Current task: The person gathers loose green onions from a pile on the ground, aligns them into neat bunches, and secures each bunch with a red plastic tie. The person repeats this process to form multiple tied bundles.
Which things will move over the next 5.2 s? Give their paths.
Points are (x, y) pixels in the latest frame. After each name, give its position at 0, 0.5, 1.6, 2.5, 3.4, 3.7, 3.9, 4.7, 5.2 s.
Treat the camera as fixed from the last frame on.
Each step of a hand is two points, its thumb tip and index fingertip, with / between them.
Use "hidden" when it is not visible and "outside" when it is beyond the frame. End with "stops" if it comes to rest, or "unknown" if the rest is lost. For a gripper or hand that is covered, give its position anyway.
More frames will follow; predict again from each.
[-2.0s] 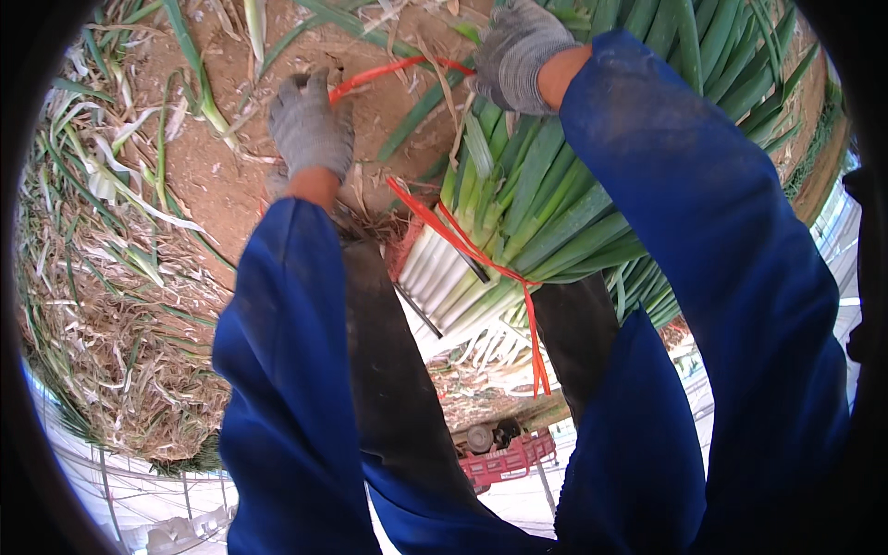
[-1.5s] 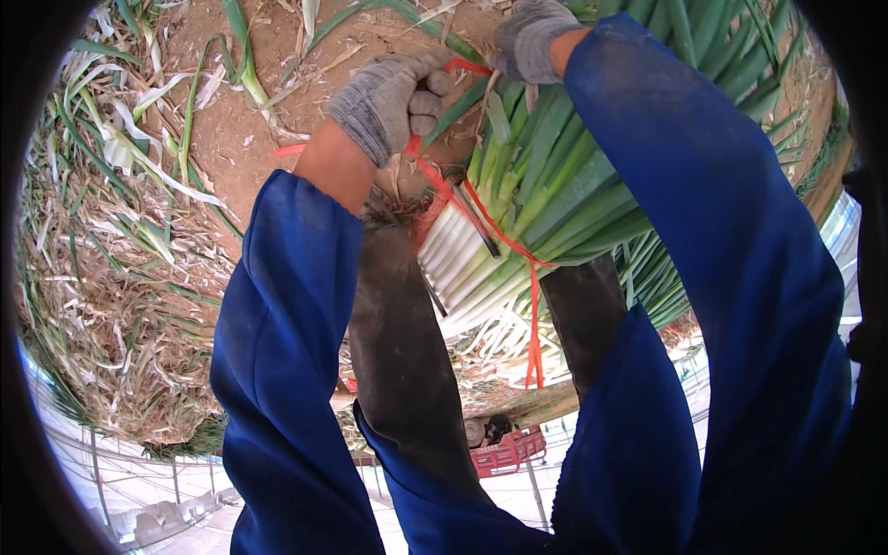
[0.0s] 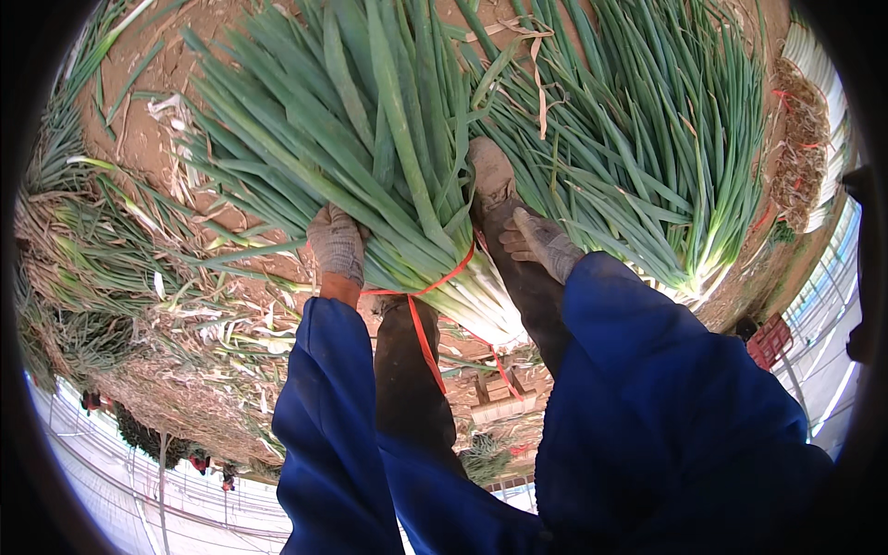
bunch of green onions: (382, 180) (373, 190) (389, 182) (397, 204) (373, 215) stops
red plastic tie: (331, 278) (357, 289) (483, 138) (354, 305) (318, 316) (457, 99) (466, 136) (293, 298) (399, 202)
left hand: (332, 192)/(353, 202) (338, 190)/(350, 202) (340, 204)/(339, 200) (337, 196)/(339, 200) (259, 259)/(273, 266) (274, 250)/(286, 259) (262, 246)/(272, 259) (287, 236)/(301, 253) (313, 239)/(328, 261)
right hand: (515, 210)/(503, 228) (399, 57)/(403, 65) (532, 154)/(524, 157) (474, 165)/(481, 148) (479, 101)/(479, 114) (477, 47)/(481, 64) (513, 107)/(523, 132) (423, 131)/(416, 114) (373, 268)/(395, 263)

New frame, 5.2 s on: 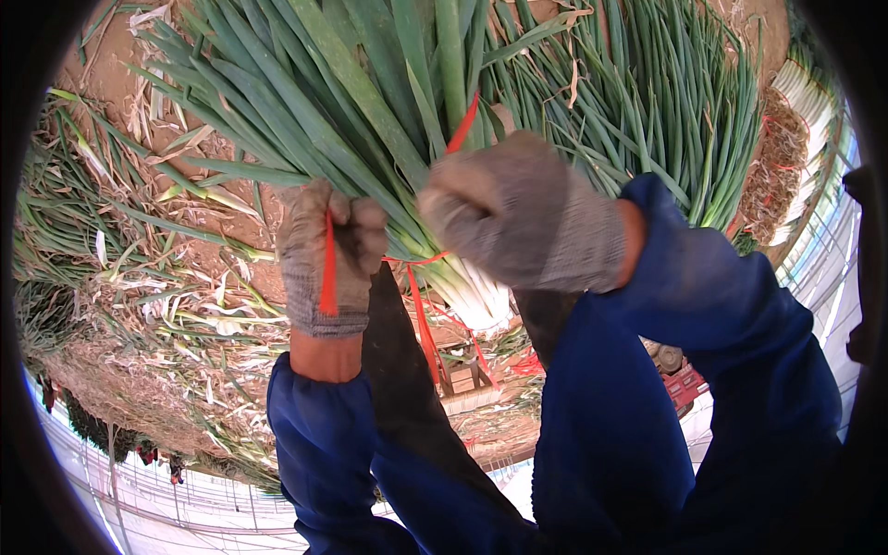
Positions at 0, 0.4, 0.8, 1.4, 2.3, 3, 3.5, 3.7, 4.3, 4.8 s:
bunch of green onions: (402, 146) (402, 146) (402, 146) (402, 146) (402, 146) (356, 132) (353, 141) (357, 133) (322, 156) (357, 153)
red plastic tie: (463, 125) (434, 133) (384, 151) (304, 188) (383, 171) (339, 179) (341, 195) (339, 191) (249, 222) (355, 146)
left hand: (312, 172)/(331, 203) (360, 126)/(361, 151) (334, 129)/(334, 164) (300, 187)/(320, 216) (314, 176)/(307, 149) (343, 171)/(363, 176) (323, 174)/(341, 171) (322, 184)/(336, 194) (280, 174)/(301, 199) (315, 166)/(314, 173)
right hand: (435, 199)/(459, 200) (361, 252)/(379, 247) (406, 150)/(397, 137) (352, 176)/(354, 159) (352, 183)/(350, 176) (328, 187)/(367, 203) (355, 225)/(364, 191) (343, 192)/(358, 174) (305, 123)/(343, 182) (379, 116)/(441, 150)

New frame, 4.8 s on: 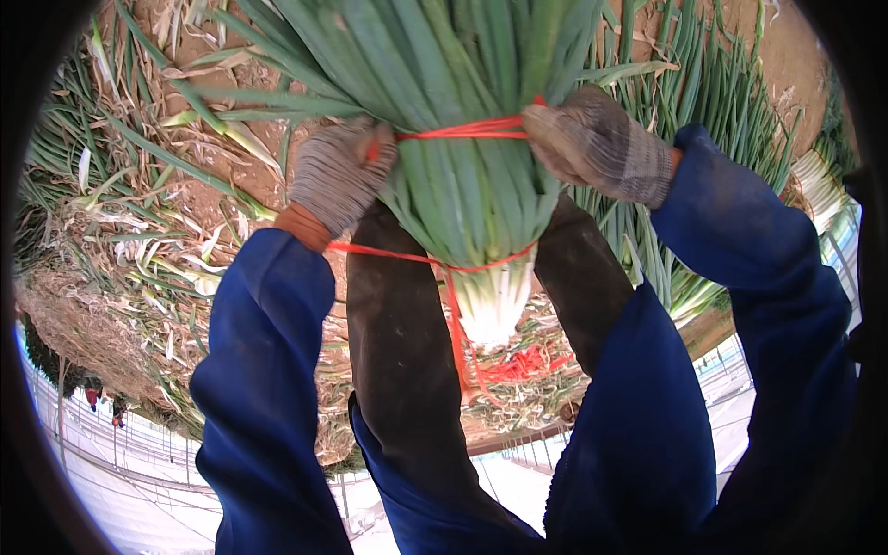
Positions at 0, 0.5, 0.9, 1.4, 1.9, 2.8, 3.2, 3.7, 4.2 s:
bunch of green onions: (465, 139) (464, 134) (458, 130) (448, 121) (475, 143) (437, 125) (447, 93) (444, 90) (437, 98)
red plastic tie: (465, 130) (458, 138) (404, 149) (388, 155) (467, 130) (372, 154) (384, 150) (320, 100) (375, 104)
left hand: (396, 136)/(387, 143) (386, 137)/(375, 149) (404, 138)/(394, 143) (406, 147)/(392, 155) (409, 144)/(396, 146) (452, 169)/(437, 177) (423, 151)/(422, 175) (366, 97)/(382, 129) (340, 98)/(369, 110)
right hand: (522, 111)/(571, 169) (546, 150)/(571, 137) (385, 110)/(402, 92) (378, 148)/(436, 187) (588, 146)/(592, 186) (305, 334)/(322, 305) (431, 152)/(416, 145) (422, 146)/(413, 138) (407, 141)/(440, 134)

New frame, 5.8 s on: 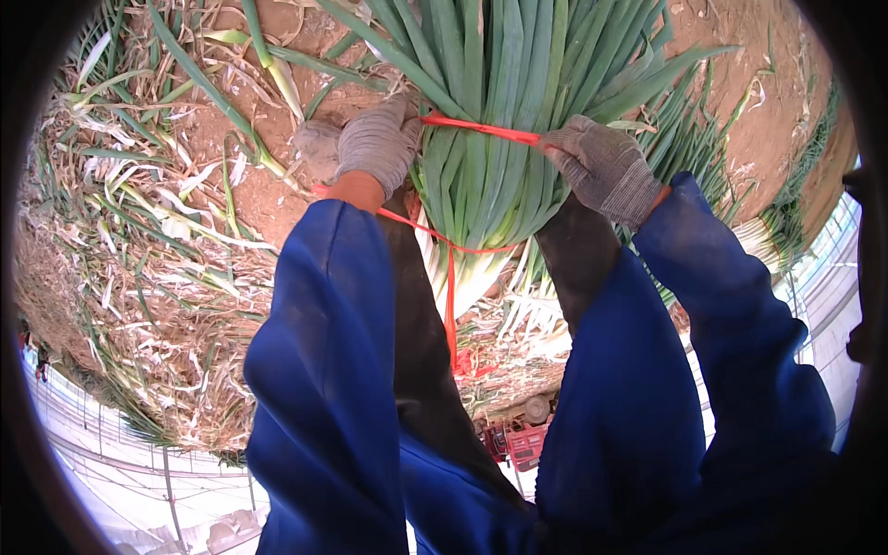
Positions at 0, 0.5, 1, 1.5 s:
bunch of green onions: (488, 136) (504, 147) stops
red plastic tie: (479, 128) (500, 139) stops
left hand: (415, 125)/(402, 120) (408, 166)/(411, 167) (212, 312)/(220, 303) (417, 260)/(415, 248)
right hand: (562, 165)/(561, 157) (587, 270)/(587, 267) (579, 188)/(569, 188) (593, 244)/(572, 248)

